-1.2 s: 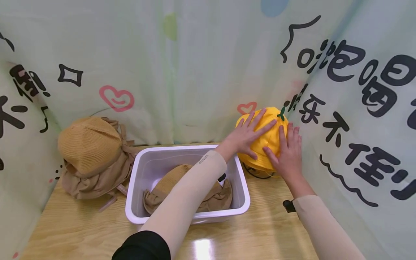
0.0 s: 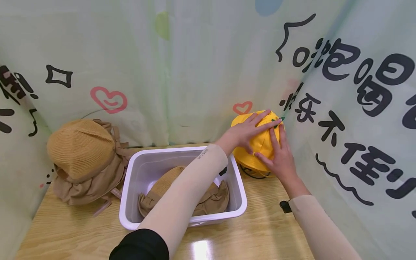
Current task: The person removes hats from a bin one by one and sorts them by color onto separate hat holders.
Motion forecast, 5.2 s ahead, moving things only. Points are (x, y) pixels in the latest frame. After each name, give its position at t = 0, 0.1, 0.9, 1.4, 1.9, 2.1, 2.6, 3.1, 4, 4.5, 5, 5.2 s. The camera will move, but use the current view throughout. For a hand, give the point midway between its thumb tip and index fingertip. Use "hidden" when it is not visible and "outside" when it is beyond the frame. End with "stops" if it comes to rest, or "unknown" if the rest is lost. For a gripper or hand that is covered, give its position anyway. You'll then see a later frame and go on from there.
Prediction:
left hand: (270, 139) (270, 139) (269, 140) (268, 142) (267, 141) (267, 141) (261, 136) (241, 130) (204, 143) (193, 154) (191, 158) (191, 160)
right hand: (267, 142) (267, 143) (267, 142) (267, 144) (264, 143) (264, 145) (262, 145) (251, 154) (231, 171) (225, 178) stops

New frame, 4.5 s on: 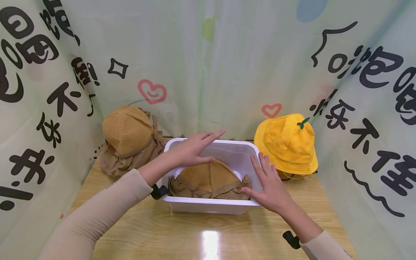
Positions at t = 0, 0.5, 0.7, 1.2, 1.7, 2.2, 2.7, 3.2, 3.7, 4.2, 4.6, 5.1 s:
left hand: (225, 145) (222, 150) (222, 151) (221, 152) (215, 158) (214, 159) (215, 165) (214, 165) (219, 155) (223, 142) (219, 129) (205, 118)

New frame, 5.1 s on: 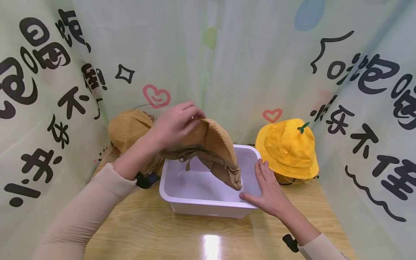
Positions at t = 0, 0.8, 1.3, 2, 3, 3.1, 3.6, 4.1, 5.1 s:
left hand: (207, 120) (185, 111) (180, 114) (184, 117) (192, 126) (196, 129) (198, 131) (190, 128) (172, 121)
right hand: (253, 177) (254, 175) (237, 151) (201, 129) (210, 125) (211, 125) (209, 128) (212, 126) (210, 122)

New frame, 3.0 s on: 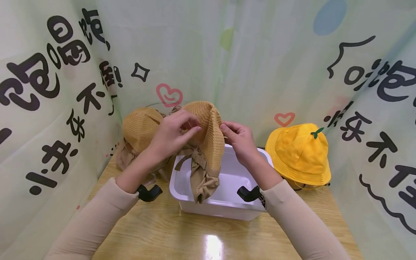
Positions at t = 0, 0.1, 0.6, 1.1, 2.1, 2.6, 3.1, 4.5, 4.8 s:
left hand: (206, 126) (210, 129) (211, 131) (203, 128) (186, 120) (178, 114) (166, 103) (141, 95) (139, 98)
right hand: (223, 126) (224, 126) (221, 129) (224, 127) (223, 122) (218, 119) (207, 112) (180, 107) (178, 109)

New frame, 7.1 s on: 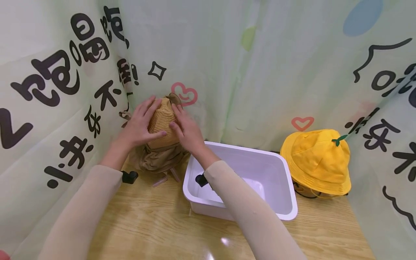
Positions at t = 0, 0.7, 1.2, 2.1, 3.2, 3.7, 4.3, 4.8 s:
left hand: (171, 116) (170, 122) (168, 122) (163, 124) (170, 127) (164, 129) stops
right hand: (178, 114) (174, 119) (171, 120) (171, 123) (172, 124) (166, 132) (169, 129) (170, 129)

